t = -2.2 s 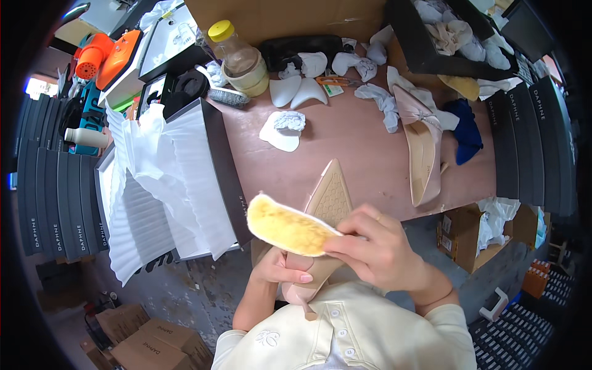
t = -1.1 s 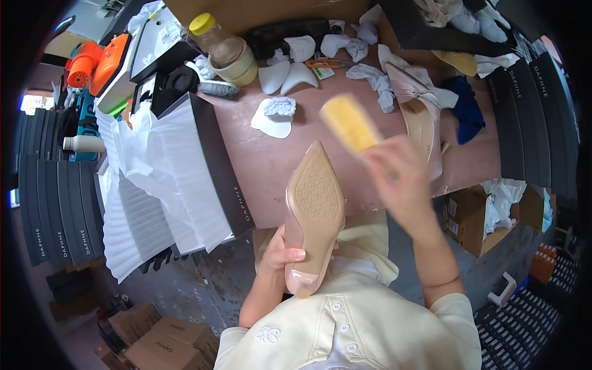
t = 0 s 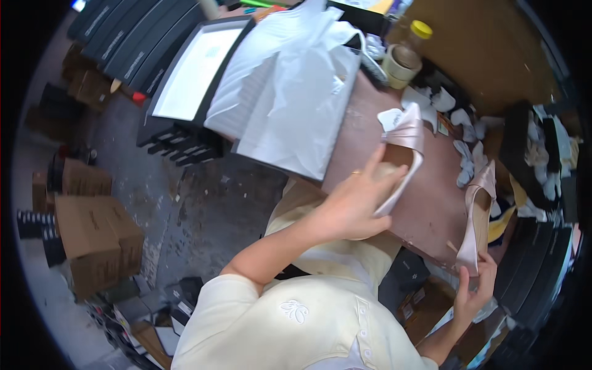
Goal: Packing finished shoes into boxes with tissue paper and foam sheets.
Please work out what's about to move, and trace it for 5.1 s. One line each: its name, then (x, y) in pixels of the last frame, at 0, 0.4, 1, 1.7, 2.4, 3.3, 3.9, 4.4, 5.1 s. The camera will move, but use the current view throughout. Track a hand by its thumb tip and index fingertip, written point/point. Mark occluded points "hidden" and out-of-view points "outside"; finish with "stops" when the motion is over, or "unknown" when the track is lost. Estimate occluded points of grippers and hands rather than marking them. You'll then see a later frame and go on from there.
pink satin high-heeled shoe: (401, 157) (408, 165) (395, 183) (414, 170) (420, 174) (420, 174) (420, 174) (439, 160) (457, 160)
pink satin high-heeled shoe: (477, 217) (443, 200) (453, 211) (452, 193) (459, 195) (459, 195) (459, 195) (459, 195) (450, 192)
flat white paper insert: (390, 119) (390, 119) (390, 119) (390, 119) (391, 127) (409, 168) (398, 175) (418, 167) (409, 163)
flat white paper insert: hidden hidden hidden hidden hidden (443, 207) (467, 206) (455, 209) (438, 197)
left hand: (385, 216)/(403, 170) (395, 210)/(397, 180) (334, 199)/(387, 194) (409, 220)/(410, 186) (376, 122)/(389, 110) (401, 176)/(422, 166) (388, 178)/(395, 166) (430, 195)/(429, 177) (420, 208)/(418, 203)
right hand: (466, 266)/(474, 262) (453, 238)/(455, 238) (463, 279)/(464, 255) (453, 229)/(457, 219) (409, 136)/(413, 120) (452, 205)/(457, 194) (462, 206)/(468, 198) (459, 190)/(454, 187) (437, 220)/(439, 212)

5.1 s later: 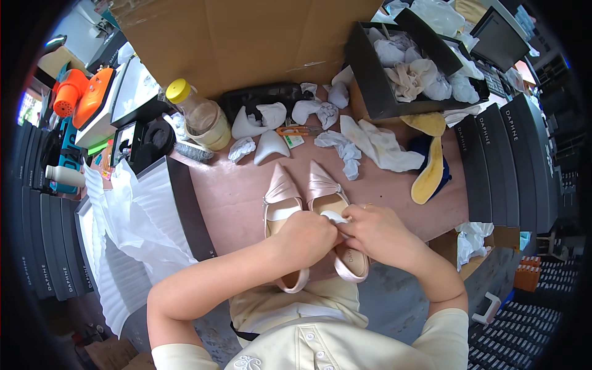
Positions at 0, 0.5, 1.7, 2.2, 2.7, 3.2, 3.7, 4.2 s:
pink satin high-heeled shoe: (284, 220) (284, 220) (285, 233) (286, 234) (286, 234) (294, 239) (286, 240) (288, 242)
pink satin high-heeled shoe: (335, 215) (339, 226) (326, 226) stops
white molded toe shaper: (245, 125) (245, 125) (323, 204) (334, 202) stops
white molded toe shaper: (271, 145) (271, 145) (286, 199) (291, 210) hidden hidden hidden hidden
crumpled tissue wad: (241, 149) (241, 149) (241, 149) (244, 148) (278, 194) (285, 227) (290, 232) (285, 224)
left hand: (324, 242)/(319, 237) (299, 199)/(298, 188) (291, 214)/(288, 208) (241, 164)/(241, 149) (274, 209)/(272, 198) (272, 213)/(293, 186) (274, 211)/(286, 182) (273, 222)/(283, 186)
right hand: (348, 240)/(345, 231) (340, 213)/(339, 209) (334, 206)/(333, 194) (253, 134)/(253, 128) (292, 199)/(290, 178) (296, 233)/(292, 221) (286, 232)/(287, 222) (292, 231)/(296, 217)

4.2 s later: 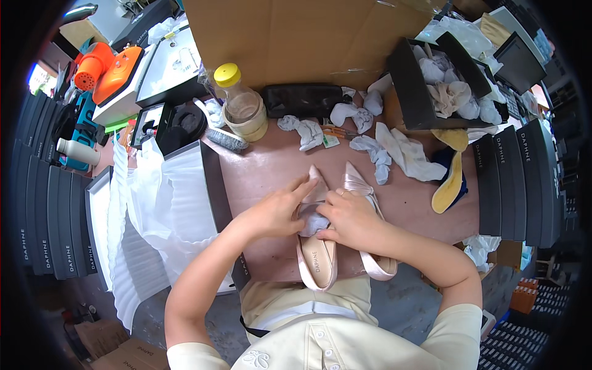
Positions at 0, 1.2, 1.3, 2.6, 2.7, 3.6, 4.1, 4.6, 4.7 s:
pink satin high-heeled shoe: (368, 213) (368, 213) (368, 213) (368, 230) (368, 230) (366, 231) (369, 229) (370, 224) (370, 223)
crumpled tissue wad: (314, 221) (320, 208) (319, 206) hidden hidden hidden hidden hidden hidden
crumpled tissue wad: (309, 133) (309, 145) (310, 150) (362, 213) (365, 213) (359, 197) (358, 208) hidden hidden
left hand: (303, 218)/(316, 183) (319, 208)/(321, 182) (319, 207)/(318, 182) (356, 198)/(356, 189) (357, 195)/(356, 189) (348, 209)/(359, 187) (347, 199)/(361, 182) stops
right hand: (321, 227)/(327, 214) (310, 154)/(309, 132) (315, 156)/(310, 137) (364, 221)/(372, 203) (367, 220)/(376, 204) (364, 208)/(372, 194) (372, 212)/(372, 207) (351, 115)/(348, 100) (352, 111)/(349, 96)

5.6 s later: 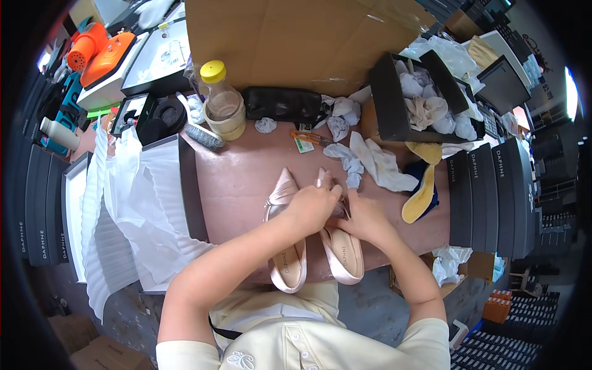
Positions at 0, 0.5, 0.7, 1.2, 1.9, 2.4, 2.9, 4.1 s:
pink satin high-heeled shoe: (286, 245) (286, 245) (286, 245) (285, 240) (284, 234) (356, 281) (311, 263) hidden
white fabric dust bag: (142, 203) (142, 203) (138, 196) (144, 244) (89, 226) (239, 147) (270, 223) (290, 170)
white fabric dust bag: hidden hidden hidden hidden (162, 261) (162, 261) (162, 261) (425, 245)
left hand: (321, 211)/(328, 193) (257, 266)/(248, 250) (122, 191)/(102, 171) outside/(180, 351) unknown
right hand: (341, 212)/(348, 201) (366, 219)/(374, 201) (258, 324)/(253, 307) (190, 331)/(168, 283) (269, 277)/(287, 258) (412, 316)/(379, 301) (370, 299)/(336, 285) (353, 282)/(378, 233)

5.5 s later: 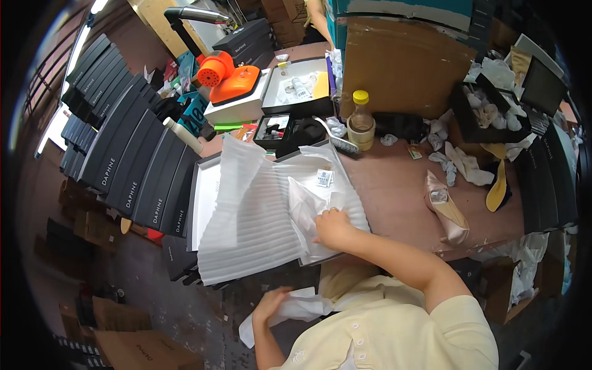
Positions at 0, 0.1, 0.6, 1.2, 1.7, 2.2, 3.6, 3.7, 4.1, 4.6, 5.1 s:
pink satin high-heeled shoe: (445, 207) (445, 207) (445, 207) (445, 207) (445, 207) (445, 207) (448, 238) (440, 228) hidden hidden hidden
white fabric dust bag: (289, 310) (292, 284) (291, 247) (349, 245) (490, 186) (394, 193) (440, 204) (432, 204) (432, 221) (477, 211) (313, 168)
ribbed white foam sheet: (250, 217) (250, 212) (347, 180) (334, 201) (334, 201) (334, 201) (334, 201) (334, 201) (334, 201) (334, 201) (335, 231)
left hand: (277, 289)/(284, 286) (258, 268)/(263, 261) (327, 226)/(314, 210) (409, 216)/(403, 214) (491, 238)/(488, 176) (348, 169)/(369, 144) (453, 234)/(458, 220) (446, 228)/(451, 216) (426, 142)/(435, 171) (367, 204)/(357, 181) (317, 210)/(312, 184)
right hand: (313, 242)/(325, 220) (322, 236)/(334, 211) (381, 185)/(381, 157) (399, 274)/(392, 239) (504, 188)/(487, 176) (473, 198)/(476, 177) (471, 250)/(451, 246) (451, 255)/(446, 242) (464, 278)/(487, 229) (473, 233)/(478, 192) (283, 143)/(275, 159)

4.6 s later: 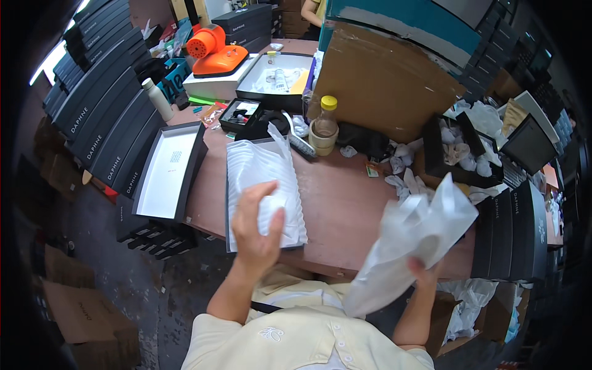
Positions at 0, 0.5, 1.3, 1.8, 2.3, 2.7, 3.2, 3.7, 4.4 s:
white fabric dust bag: (412, 242) (252, 162) (262, 191) (259, 195) (236, 162) (236, 162) hidden hidden hidden
ribbed white foam sheet: (268, 180) (266, 229) (280, 217) (277, 219) (262, 193) (250, 186) hidden hidden hidden
dark gray shoebox base: (265, 196) (265, 196) (265, 196) (265, 196) (265, 196) (265, 196) (254, 204) (252, 209) (354, 225)
dark gray shoebox lid with white logo: (168, 172) (168, 172) (168, 172) (168, 172) (167, 159) (338, 166) (254, 199) (252, 204) (353, 217)
left hand: (289, 209)/(285, 184) (253, 204)/(254, 178) (256, 216)/(257, 195) (241, 210)/(240, 200) (165, 192)/(161, 196) (261, 238)/(261, 208) (217, 188)/(223, 190) (214, 188)/(216, 188) (299, 198)/(317, 185)
right hand: (404, 263)/(420, 223) (228, 132)/(219, 146) (245, 168)/(251, 155) (250, 182)/(251, 173) (241, 198)/(242, 165) (378, 174)/(353, 164) (275, 177)/(288, 178) (274, 184)/(287, 183) (406, 269)/(403, 234)

